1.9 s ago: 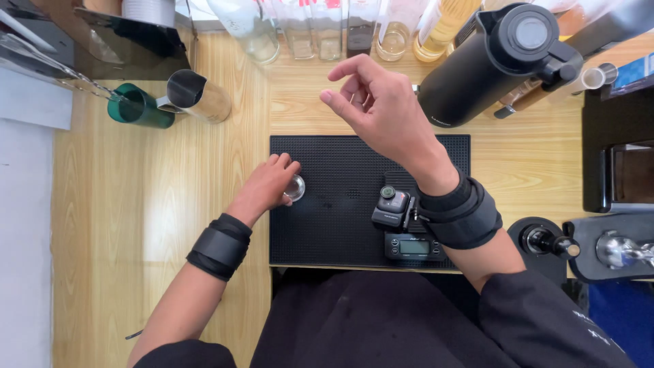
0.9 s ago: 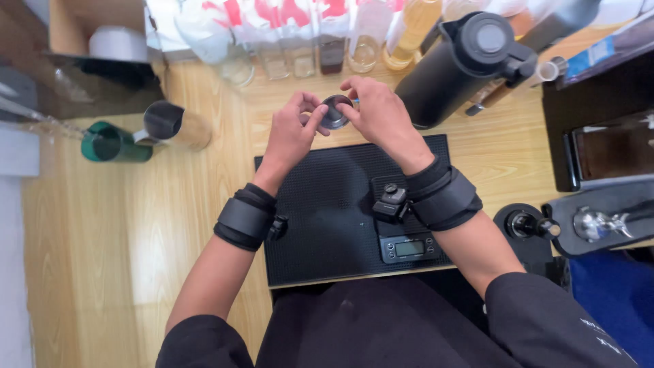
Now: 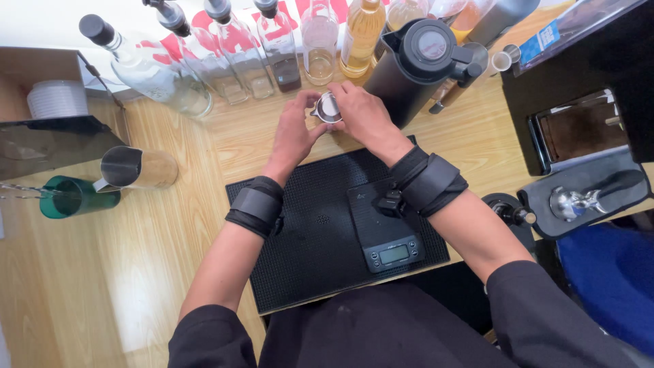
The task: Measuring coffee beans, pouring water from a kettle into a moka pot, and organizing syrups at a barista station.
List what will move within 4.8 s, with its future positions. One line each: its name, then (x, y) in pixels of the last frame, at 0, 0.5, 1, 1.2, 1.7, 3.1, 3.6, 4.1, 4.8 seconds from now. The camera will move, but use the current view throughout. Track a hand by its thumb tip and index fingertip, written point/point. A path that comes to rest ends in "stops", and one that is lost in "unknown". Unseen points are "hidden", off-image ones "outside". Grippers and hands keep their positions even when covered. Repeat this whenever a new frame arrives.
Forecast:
folded brown cloth: (582, 131) (582, 131) (582, 131) (582, 131) (582, 131) (632, 150) (637, 163) (636, 205) (307, 249)
left hand: (330, 126)/(317, 98) (332, 128)/(318, 97) (315, 129)/(306, 95) (302, 123)/(294, 116) (317, 183)/(293, 202) (565, 250)/(560, 246) (565, 318)/(552, 311) outside outside
right hand: (332, 129)/(329, 87) (334, 129)/(330, 87) (337, 103)/(340, 84) (360, 105)/(375, 110) (512, 227)/(516, 215) (630, 164)/(637, 144) outside outside/(653, 201) (296, 266)/(298, 241)

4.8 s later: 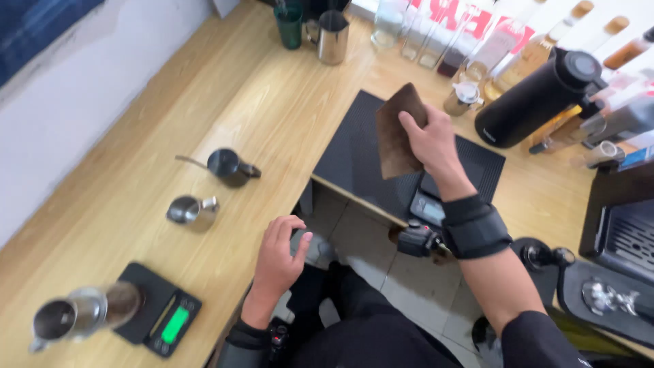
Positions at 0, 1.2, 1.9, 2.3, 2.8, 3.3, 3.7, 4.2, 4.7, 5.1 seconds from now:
folded brown cloth: (400, 131) (335, 77) (297, 149) (258, 259) outside (59, 341) (99, 229) (116, 266) (111, 348) outside
left hand: (309, 233)/(301, 225) (326, 166)/(324, 155) (287, 183)/(283, 185) (245, 275)/(208, 253) outside outside outside outside outside outside
right hand: (401, 115)/(409, 110) (321, 84)/(323, 84) (301, 159)/(293, 159) (271, 244)/(258, 246) outside (48, 339)/(49, 331) (97, 245)/(98, 236) (118, 279)/(103, 273) (131, 352)/(118, 364) outside

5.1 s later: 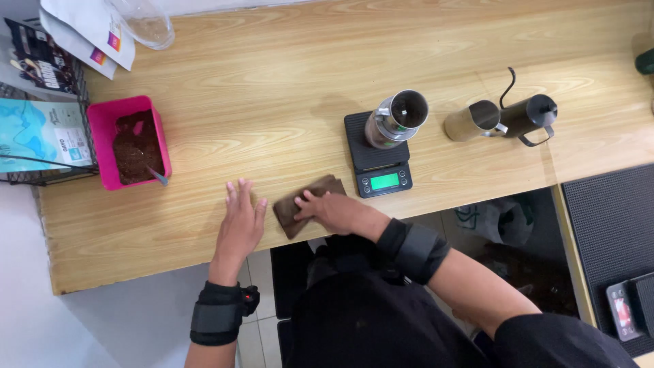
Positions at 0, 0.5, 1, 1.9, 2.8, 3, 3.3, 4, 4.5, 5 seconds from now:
folded brown cloth: (308, 204) (329, 239) (321, 191) (252, 154) (248, 141) (260, 184) (305, 230) (465, 157) (412, 30) (352, 49)
left hand: (264, 200)/(250, 183) (320, 241)/(300, 203) (298, 216)/(309, 190) (252, 196)/(229, 169) (237, 203)/(212, 190) (255, 217)/(214, 190) (301, 258)/(287, 215) (339, 201)/(324, 174) (340, 186)/(315, 164) (340, 190)/(313, 166)
right hand: (314, 220)/(296, 218) (335, 248)/(317, 244) (334, 210)/(312, 197) (272, 147)/(256, 140) (262, 162)/(235, 149) (274, 201)/(251, 195) (318, 249)/(295, 247) (481, 156)/(464, 144) (417, 30)/(419, 30) (350, 66)/(341, 52)

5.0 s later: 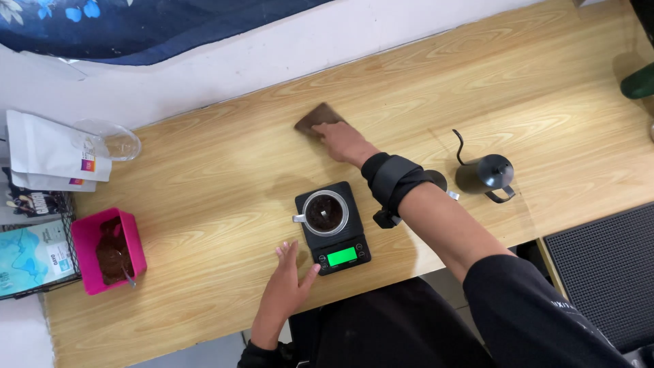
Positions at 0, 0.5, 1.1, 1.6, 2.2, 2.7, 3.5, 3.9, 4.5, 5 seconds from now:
folded brown cloth: (323, 125) (339, 146) (359, 162) (368, 189) (388, 211) (373, 195) (443, 263) (539, 196) (412, 293) (473, 297)
left hand: (318, 267)/(293, 242) (316, 269)/(292, 241) (317, 270)/(295, 241) (320, 272)/(296, 240) (314, 265)/(293, 238) (316, 267)/(295, 241) (307, 261)/(294, 235) (313, 256)/(309, 235) (411, 284)/(407, 244) (477, 304)/(479, 287)
right hand: (323, 141)/(314, 128) (338, 158)/(325, 156) (359, 178)/(361, 177) (369, 207)/(366, 199) (401, 239)/(395, 215) (372, 218)/(362, 199) (456, 270)/(440, 242) (530, 218)/(542, 199) (446, 293)/(421, 278) (505, 316)/(485, 292)

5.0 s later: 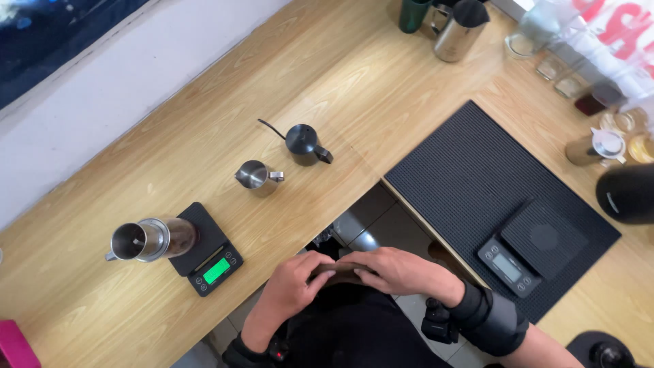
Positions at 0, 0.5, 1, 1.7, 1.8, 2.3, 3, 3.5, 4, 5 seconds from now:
folded brown cloth: (342, 272) (398, 346) outside outside outside outside outside outside hidden hidden
black gooseneck kettle: (304, 144) (304, 144) (304, 144) (304, 144) (304, 144) (304, 144) (304, 144) (304, 144) (304, 144) (343, 152)
left hand: (334, 279)/(329, 265) (384, 343)/(381, 328) outside outside outside outside outside outside outside (144, 352)/(139, 355)
right hand: (358, 277)/(339, 265) (443, 367)/(446, 351) outside outside outside outside outside outside (546, 331)/(548, 342) (357, 143)/(368, 172)

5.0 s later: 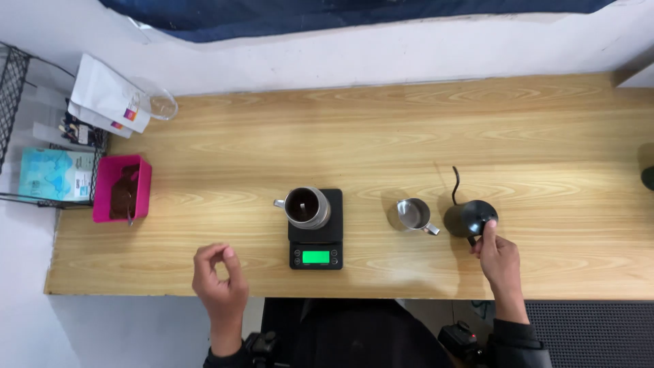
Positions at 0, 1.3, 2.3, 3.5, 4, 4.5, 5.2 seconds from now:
black gooseneck kettle: (471, 219) (338, 188) (286, 172) (297, 180) (309, 171) (296, 181) (310, 178)
left hand: (228, 249)/(223, 248) (265, 213)/(256, 172) (269, 211)/(264, 170) (271, 212)/(265, 171) stops
right hand: (490, 221)/(475, 250) (397, 190)/(400, 210) (336, 183)/(356, 207) (347, 191)/(363, 216) (363, 184)/(377, 207) (345, 194)/(364, 219) (361, 191)/(377, 216)

